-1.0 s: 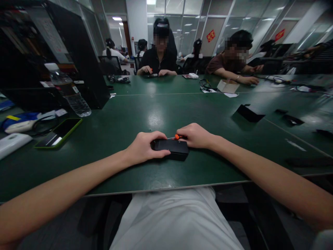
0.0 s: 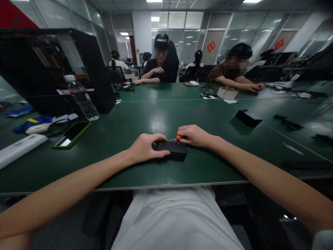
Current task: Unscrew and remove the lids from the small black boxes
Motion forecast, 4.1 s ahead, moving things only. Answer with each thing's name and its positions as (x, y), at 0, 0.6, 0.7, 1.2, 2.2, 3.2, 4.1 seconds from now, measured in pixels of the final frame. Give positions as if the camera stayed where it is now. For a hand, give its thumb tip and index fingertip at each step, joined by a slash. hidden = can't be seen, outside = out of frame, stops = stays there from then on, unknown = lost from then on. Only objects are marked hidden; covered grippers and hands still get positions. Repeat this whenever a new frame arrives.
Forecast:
small black box with green circuit board: (174, 153) (174, 153) (174, 152) (171, 150) (171, 150) (171, 150) (187, 148)
flat black box lid: (172, 147) (172, 147) (172, 146) (169, 134) (161, 128) (160, 126) (163, 127)
left hand: (169, 153)/(167, 143) (169, 153)/(168, 143) (169, 153)/(168, 142) (165, 138)/(164, 133) (158, 128)/(157, 131) (157, 127)/(159, 130) (160, 129)/(157, 132)
right hand: (177, 140)/(179, 142) (178, 141)/(178, 142) (177, 141)/(178, 142) (180, 138)/(180, 139) (177, 134)/(176, 133) (176, 136)/(178, 138) (187, 152)/(181, 138)

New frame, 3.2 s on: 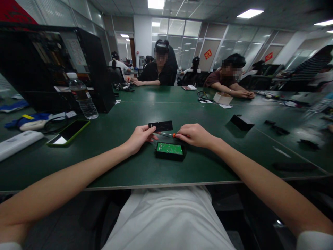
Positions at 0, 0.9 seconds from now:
small black box with green circuit board: (170, 151) (186, 148)
right hand: (176, 136)/(177, 139) (187, 153)/(181, 139)

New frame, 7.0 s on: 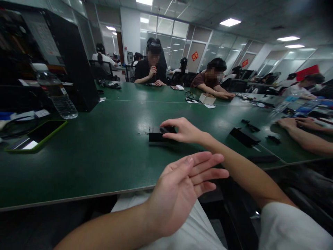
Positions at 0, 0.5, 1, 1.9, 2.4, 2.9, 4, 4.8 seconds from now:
orange and black screwdriver: (164, 135) (164, 135) (174, 113) (185, 98) (176, 106) (175, 106) (178, 113) (184, 110)
small black box: (162, 135) (159, 139) (160, 139) (159, 144) stops
left hand: (197, 158)/(214, 158) (249, 217)/(217, 236) (161, 142)/(166, 132) (159, 145)/(164, 138) (159, 146)/(165, 138) (160, 146)/(164, 138) (175, 126)/(174, 123) (178, 119)/(175, 121)
right hand: (164, 136)/(161, 128) (170, 132)/(166, 128) (169, 117)/(167, 115) (183, 108)/(174, 106) (177, 110)/(169, 109) (175, 111)/(166, 110) (172, 105)/(168, 106) (177, 106)/(167, 108)

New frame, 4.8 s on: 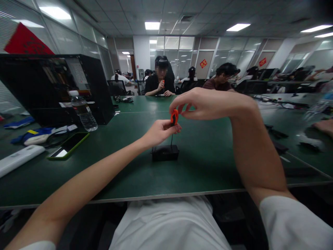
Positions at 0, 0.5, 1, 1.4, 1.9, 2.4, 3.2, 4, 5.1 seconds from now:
orange and black screwdriver: (174, 124) (168, 124) (173, 125) (176, 125) (169, 130) (169, 132) (167, 128) (178, 137) (187, 142)
left hand: (183, 128)/(181, 130) (183, 127)/(180, 131) (189, 128)/(182, 135) (190, 128)/(182, 135) (175, 146)/(175, 148) (175, 148)/(174, 147) (176, 138)/(174, 144) (180, 154)/(180, 149) (171, 157)/(172, 149)
right hand: (179, 116)/(171, 118) (177, 120)/(171, 121) (177, 120)/(174, 124) (177, 119)/(177, 124) (173, 125)/(171, 130) (172, 125)/(171, 133) unknown

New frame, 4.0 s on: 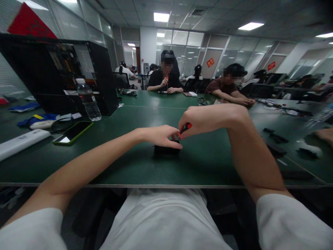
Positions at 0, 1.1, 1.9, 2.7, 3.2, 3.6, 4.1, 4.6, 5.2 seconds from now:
orange and black screwdriver: (182, 131) (189, 138) (186, 138) (185, 139) (184, 138) (176, 143) (183, 135) (180, 140) (187, 142)
left hand: (182, 148)/(182, 143) (172, 150)/(173, 144) stops
right hand: (182, 134)/(183, 135) (189, 139)/(196, 138) (186, 137)/(197, 135) (181, 137)/(195, 141) (182, 134)/(193, 132) (177, 137)/(189, 138) (180, 130)/(190, 130) (179, 136)/(192, 137) (182, 137)/(194, 144)

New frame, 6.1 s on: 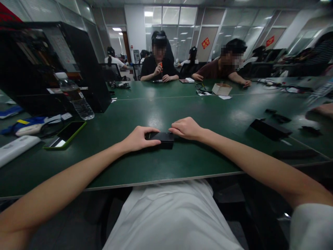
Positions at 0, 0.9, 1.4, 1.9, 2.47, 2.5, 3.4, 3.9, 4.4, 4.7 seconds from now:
orange and black screwdriver: hidden (178, 129) (183, 126) (181, 124) (172, 131) stops
right hand: (169, 129)/(176, 132) (175, 125)/(184, 130) (180, 121)/(189, 128) (179, 120)/(189, 126) (170, 128)/(171, 134) (170, 128)/(171, 134) (169, 127)/(174, 135) (169, 127)/(176, 135) stops

